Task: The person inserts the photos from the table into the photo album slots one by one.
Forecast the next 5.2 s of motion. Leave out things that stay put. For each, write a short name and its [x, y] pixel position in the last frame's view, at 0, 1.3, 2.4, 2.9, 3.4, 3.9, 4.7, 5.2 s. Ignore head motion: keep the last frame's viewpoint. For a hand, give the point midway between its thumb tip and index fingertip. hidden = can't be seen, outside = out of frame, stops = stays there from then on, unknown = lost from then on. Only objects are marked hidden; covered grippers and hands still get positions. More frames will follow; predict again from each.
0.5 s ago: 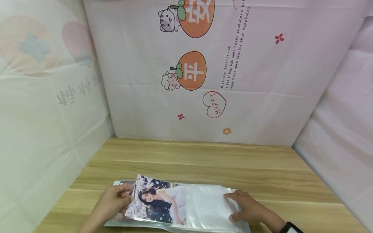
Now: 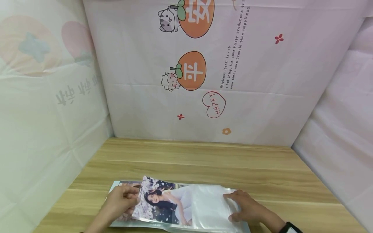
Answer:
photo of woman in white dress: [164, 203] [178, 205] [191, 205] [197, 207] stops
light blue photo album: [186, 208] [186, 208] [186, 208] [186, 208] [186, 208] [186, 208] [171, 205] [172, 204]
left hand: [142, 197] [155, 198] [168, 200] [172, 198] [175, 197] [173, 196] [134, 189] [118, 192]

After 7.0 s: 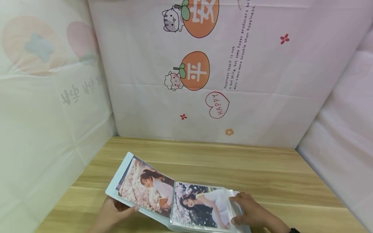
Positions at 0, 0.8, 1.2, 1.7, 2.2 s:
light blue photo album: [176, 202] [182, 199] [199, 201] [208, 197] [212, 201]
left hand: [138, 195] [157, 192] [177, 197] [192, 210] [191, 221]
right hand: [234, 210] [234, 212] [236, 213] [242, 214] [248, 218]

